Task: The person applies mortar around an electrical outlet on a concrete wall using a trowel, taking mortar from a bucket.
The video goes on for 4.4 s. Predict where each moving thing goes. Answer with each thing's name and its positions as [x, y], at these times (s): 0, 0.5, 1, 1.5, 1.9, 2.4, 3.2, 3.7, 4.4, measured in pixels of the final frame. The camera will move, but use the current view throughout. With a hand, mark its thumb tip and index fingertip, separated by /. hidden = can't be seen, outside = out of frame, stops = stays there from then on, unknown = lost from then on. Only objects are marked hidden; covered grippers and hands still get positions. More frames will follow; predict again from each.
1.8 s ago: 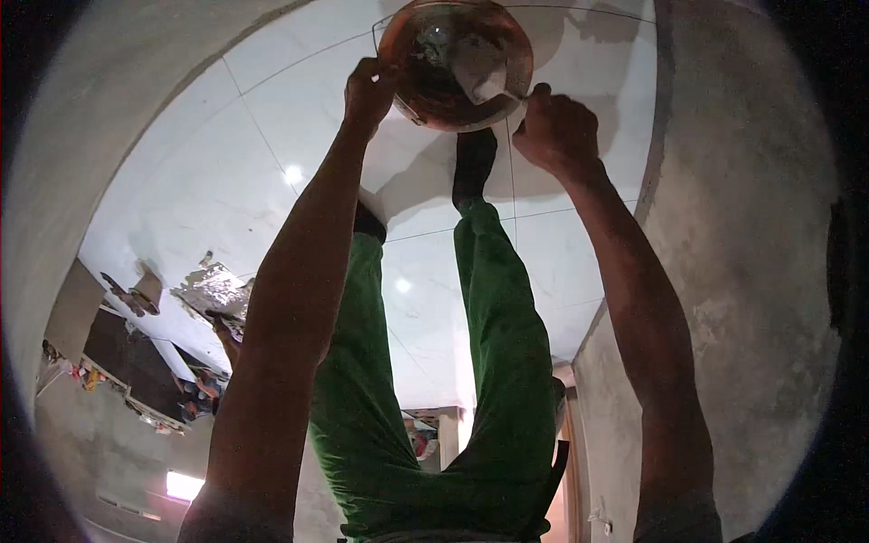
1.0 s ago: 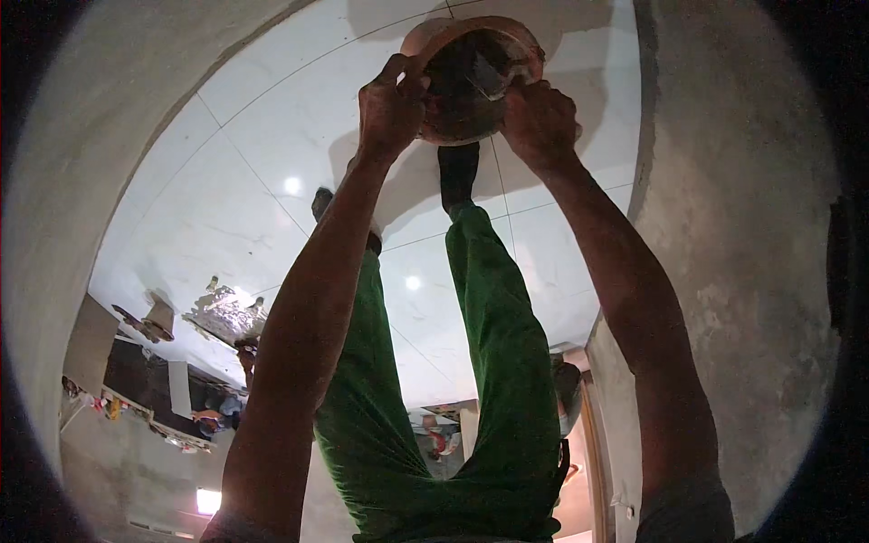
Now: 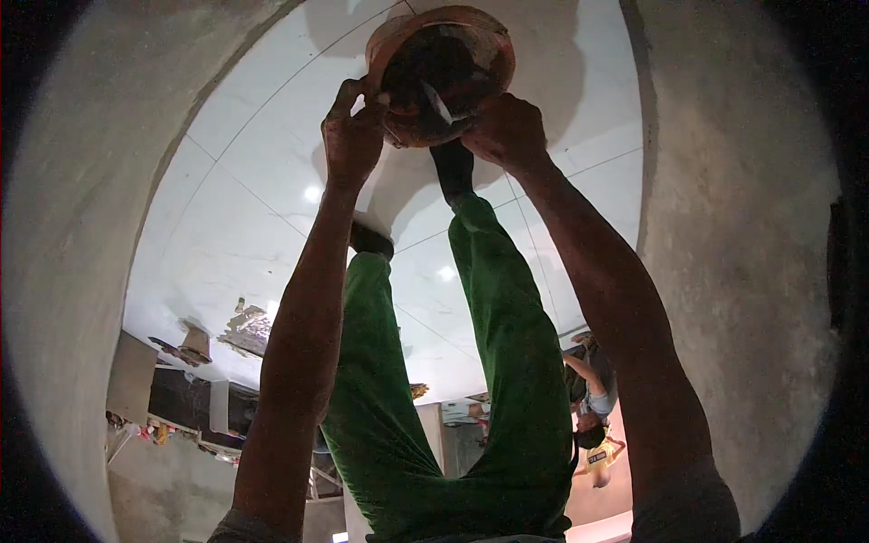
orange mortar bucket: [440, 75] [432, 69] [402, 57] stops
wooden-handled steel trowel: [437, 105] [412, 101] [411, 110] [548, 356] hidden hidden hidden hidden hidden
left hand: [387, 96]/[380, 90] [376, 99]/[369, 105] [324, 240]/[305, 222] [333, 428]/[325, 408] unknown
right hand: [468, 130]/[481, 119] [429, 131]/[436, 119] [444, 172]/[449, 156] [562, 411]/[583, 405] unknown

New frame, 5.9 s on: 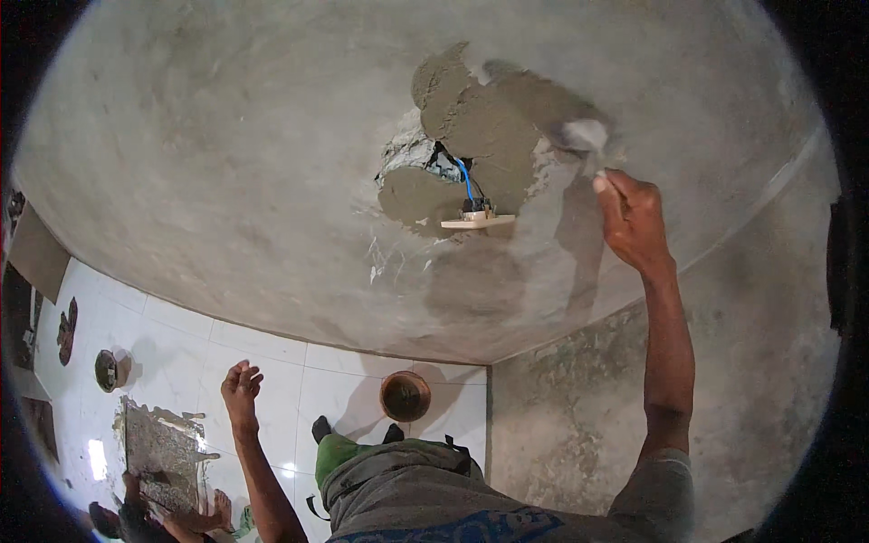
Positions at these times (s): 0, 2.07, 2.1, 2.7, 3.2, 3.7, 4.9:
wooden-handled steel trowel: [565, 118] [392, 159] [391, 159] [352, 186] [348, 196] [342, 218] [431, 131]
left hand: [245, 367]/[248, 365] [194, 22]/[194, 22] [193, 21]/[193, 22] [204, 20]/[200, 23] [196, 21]/[192, 23] [198, 19]/[194, 20] [198, 23]/[195, 28]
right hand: [593, 192]/[598, 201] [364, 207]/[355, 221] [363, 204]/[355, 219] [339, 234]/[336, 247] [351, 242]/[350, 263] [323, 255]/[321, 266] [393, 188]/[373, 216]

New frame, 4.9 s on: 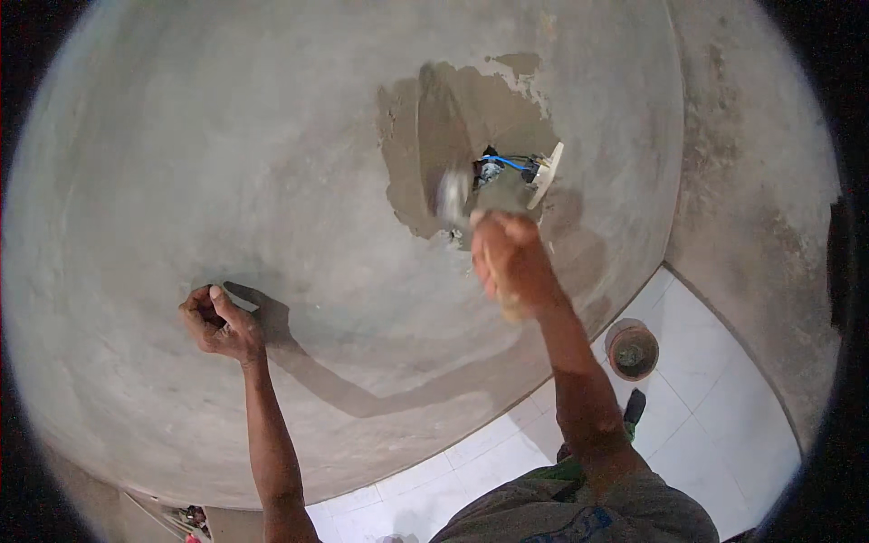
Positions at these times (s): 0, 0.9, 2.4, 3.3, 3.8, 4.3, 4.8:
wooden-handled steel trowel: [447, 163] [441, 280] [428, 282] [581, 416] [650, 371] [644, 351] [640, 364]
left hand: [210, 287]/[211, 291] [209, 286]/[210, 289] [209, 286]/[210, 290] [361, 386]/[361, 383] [609, 384]/[595, 388] [622, 351]/[618, 351] [622, 355]/[619, 354]
right hand: [474, 227]/[486, 260] [467, 314]/[475, 327] [448, 318]/[456, 330] [581, 448]/[585, 445] [667, 388]/[670, 385] [642, 356]/[649, 355] [644, 369]/[642, 379]

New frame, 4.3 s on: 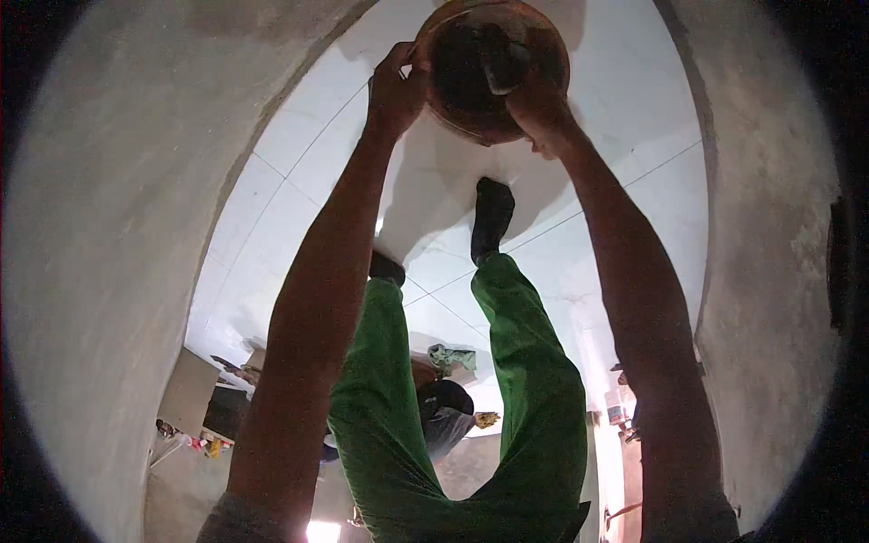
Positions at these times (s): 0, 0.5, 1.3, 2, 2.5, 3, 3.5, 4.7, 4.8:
orange mortar bucket: [492, 71] [487, 75] [467, 54] stops
wooden-handled steel trowel: [500, 64] [484, 95] [566, 373] hidden hidden hidden hidden hidden hidden
left hand: [424, 55]/[419, 50] [426, 67]/[420, 58] [357, 414]/[354, 393] unknown
right hand: [491, 81]/[512, 76] [493, 113]/[487, 132] [621, 446]/[565, 440] unknown

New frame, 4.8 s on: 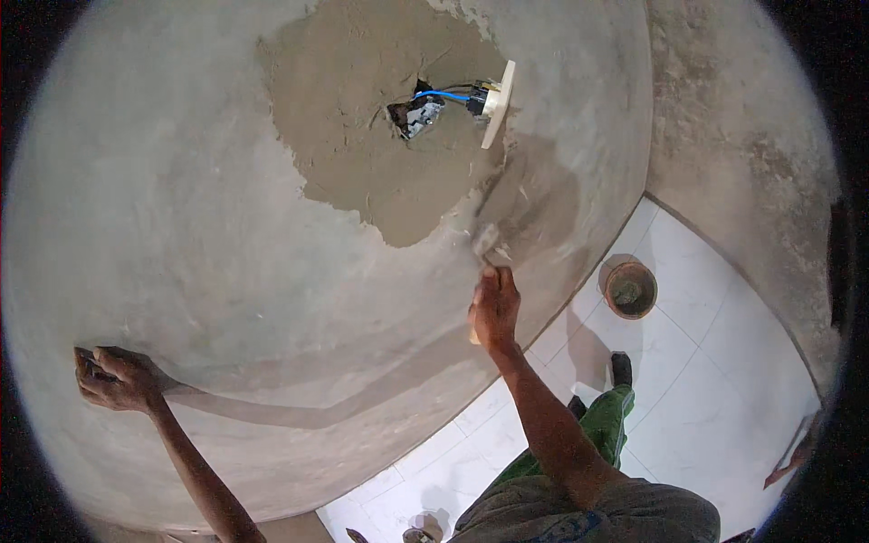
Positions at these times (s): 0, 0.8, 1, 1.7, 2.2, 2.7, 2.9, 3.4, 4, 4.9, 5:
wooden-handled steel trowel: [489, 224] [369, 221] [379, 221] [381, 56] [399, 189] [462, 215] [400, 230] [340, 256] [443, 249] [455, 258] [446, 244]
right hand: [482, 276]/[484, 274] [406, 288]/[417, 275] [417, 280]/[429, 270] [415, 138]/[428, 147] [435, 251]/[451, 245] [462, 276]/[465, 287] [418, 289]/[424, 299] [390, 301]/[402, 306] [484, 303]/[480, 325] [496, 331]/[486, 340] [480, 318]/[484, 312]

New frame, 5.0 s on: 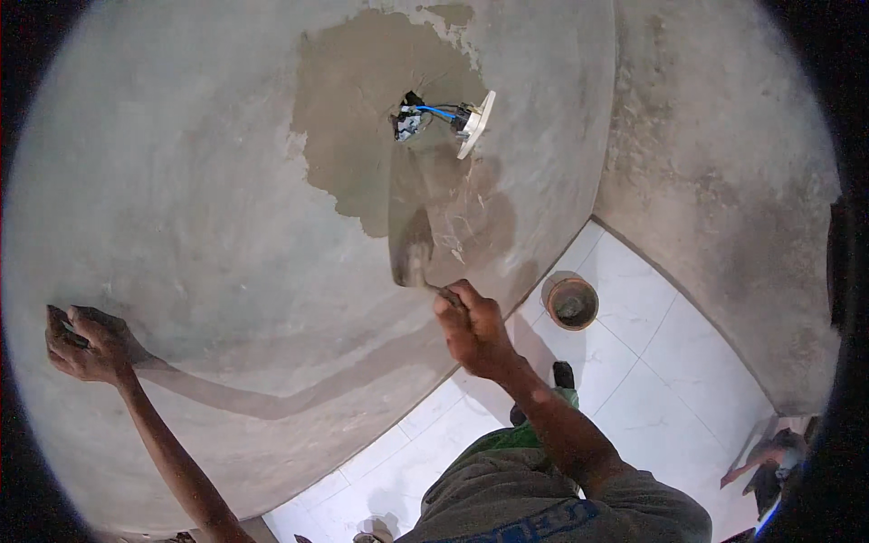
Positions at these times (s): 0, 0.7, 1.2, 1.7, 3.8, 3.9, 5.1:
wooden-handled steel trowel: [411, 238] [343, 210] [474, 358] [637, 322] [495, 100] [485, 116] [426, 56]
white electrical outlet with wires: [474, 124] [474, 124] [474, 124] [474, 124] [430, 153] [430, 155] [442, 153]
left hand: [68, 309]/[53, 306] [62, 315]/[44, 316] [68, 318]/[52, 314] [497, 225]/[477, 216] [404, 178]/[427, 183] [403, 179]/[426, 185] [437, 169]/[446, 174]
right hand: [439, 303]/[440, 300] [368, 276]/[385, 271] [504, 401]/[507, 394] [637, 358]/[638, 366] [545, 118]/[543, 112] [545, 130]/[541, 121] [514, 51]/[520, 49]

